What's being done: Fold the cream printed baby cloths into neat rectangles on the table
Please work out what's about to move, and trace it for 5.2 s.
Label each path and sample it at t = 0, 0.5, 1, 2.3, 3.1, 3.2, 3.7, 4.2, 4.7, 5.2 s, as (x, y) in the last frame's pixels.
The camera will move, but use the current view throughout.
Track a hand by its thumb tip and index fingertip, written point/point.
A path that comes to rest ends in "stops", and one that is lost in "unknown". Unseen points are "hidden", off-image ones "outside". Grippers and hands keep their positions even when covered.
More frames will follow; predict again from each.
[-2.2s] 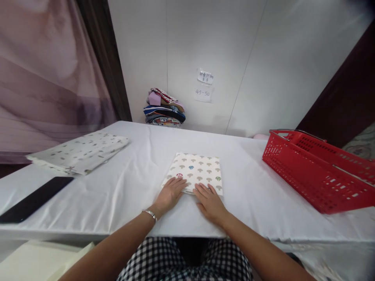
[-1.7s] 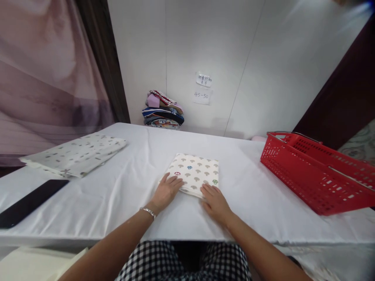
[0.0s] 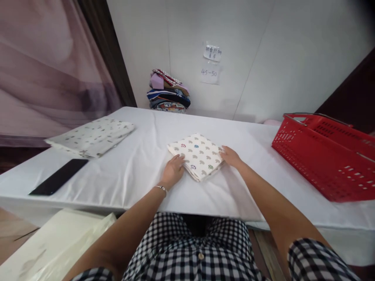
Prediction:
folded cream cloth with mushroom print: (197, 155) (198, 161) (199, 160) (200, 161) (199, 161) (199, 162) (199, 159) (201, 160) (204, 161) (208, 161)
left hand: (181, 167)/(186, 161) (181, 161)/(182, 159) (178, 169)/(176, 163) (182, 152)/(178, 153) (177, 145)/(177, 151) (177, 146)/(177, 150) (178, 148)/(174, 148) (185, 161)/(179, 158) (210, 185)/(209, 168) (200, 186)/(210, 171)
right hand: (220, 153)/(220, 150) (222, 171)/(223, 167) (202, 176)/(198, 171) (178, 194)/(171, 191) (178, 195)/(172, 196) (178, 195)/(172, 196) (195, 180)/(190, 176) (221, 163)/(224, 153) (228, 162)/(226, 158) (233, 159)/(229, 151)

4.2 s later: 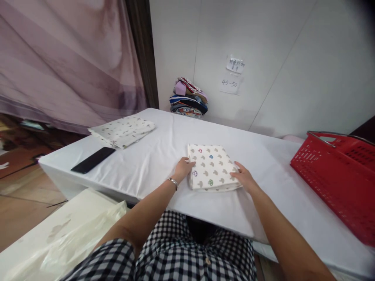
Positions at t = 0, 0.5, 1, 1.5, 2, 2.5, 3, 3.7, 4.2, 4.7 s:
folded cream cloth with mushroom print: (211, 165) (215, 167) (218, 167) (239, 172) (207, 174) (208, 175) (212, 162) (212, 159) stops
left hand: (195, 164)/(190, 160) (218, 191)/(219, 175) (208, 190)/(219, 178) (204, 182)/(216, 167) (187, 160)/(187, 159) (184, 163)/(184, 160) (191, 157)/(187, 153) (197, 165)/(200, 163) stops
right hand: (231, 172)/(235, 162) (238, 172)/(237, 167) (244, 170)/(241, 161) (268, 163)/(258, 159) (226, 144)/(224, 140) (234, 178)/(242, 171) (234, 162)/(237, 156) (215, 174)/(213, 173) stops

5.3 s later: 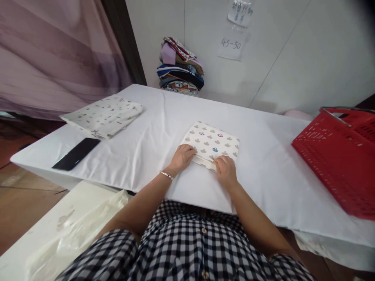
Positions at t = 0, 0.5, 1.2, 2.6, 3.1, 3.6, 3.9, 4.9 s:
left hand: (194, 154)/(197, 153) (193, 155)/(196, 154) (194, 154)/(196, 153) (193, 156)/(198, 155) (193, 154)/(196, 156) (190, 163)/(196, 160) (190, 163)/(196, 159) (200, 155)/(203, 156)
right hand: (216, 161)/(213, 163) (213, 164)/(212, 164) (215, 164)/(212, 164) (213, 165)/(212, 166) (214, 162)/(212, 160) (209, 171)/(207, 165) (211, 172)/(207, 164) (223, 160)/(220, 160)

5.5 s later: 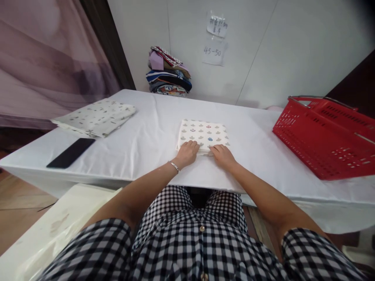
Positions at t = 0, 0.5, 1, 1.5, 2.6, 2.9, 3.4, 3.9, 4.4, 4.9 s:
left hand: (194, 151)/(197, 151) (196, 152)/(196, 151) (197, 153)/(197, 151) (197, 154)/(198, 153) (179, 145)/(179, 142) (201, 154)/(204, 152) stops
right hand: (214, 154)/(210, 149) (215, 155)/(209, 151) (213, 157)/(208, 152) (209, 159)/(203, 153) (208, 160)/(202, 153) (210, 160)/(203, 153) (236, 162)/(233, 158) (225, 157)/(225, 152) (225, 157)/(226, 151) (227, 159)/(226, 156)

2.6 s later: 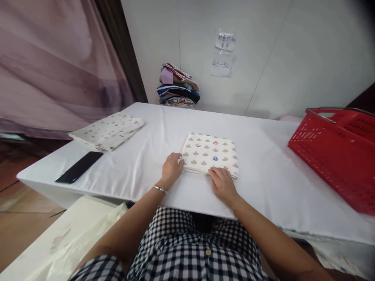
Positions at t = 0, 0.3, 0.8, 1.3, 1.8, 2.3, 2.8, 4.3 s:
left hand: (184, 160)/(184, 157) (207, 172)/(210, 169) (206, 171)/(209, 170) (205, 171)/(209, 169) (205, 172)/(209, 169) (205, 171)/(208, 170) stops
right hand: (215, 179)/(208, 171) (217, 179)/(210, 171) (247, 183)/(244, 177) (234, 177)/(234, 170) (234, 176)/(234, 169) (236, 179)/(234, 174) (237, 179)/(233, 172) (233, 181)/(226, 176)

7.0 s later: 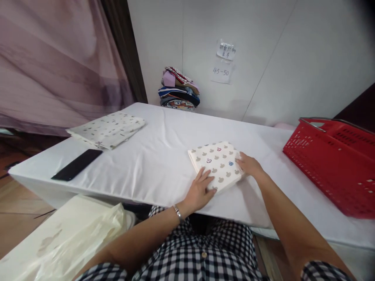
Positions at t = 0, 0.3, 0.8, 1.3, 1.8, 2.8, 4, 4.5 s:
folded cream cloth with mushroom print: (216, 164) (216, 164) (223, 156) stops
left hand: (215, 190)/(215, 176) (213, 192)/(214, 178) (208, 174)/(210, 166) (196, 154)/(194, 146) (194, 152)/(197, 148) (194, 152)/(197, 147) (194, 155)/(200, 146) (198, 160)/(206, 154)
right hand: (238, 160)/(239, 154) (237, 161)/(240, 155) (219, 160)/(219, 150) (210, 175)/(210, 162) unknown

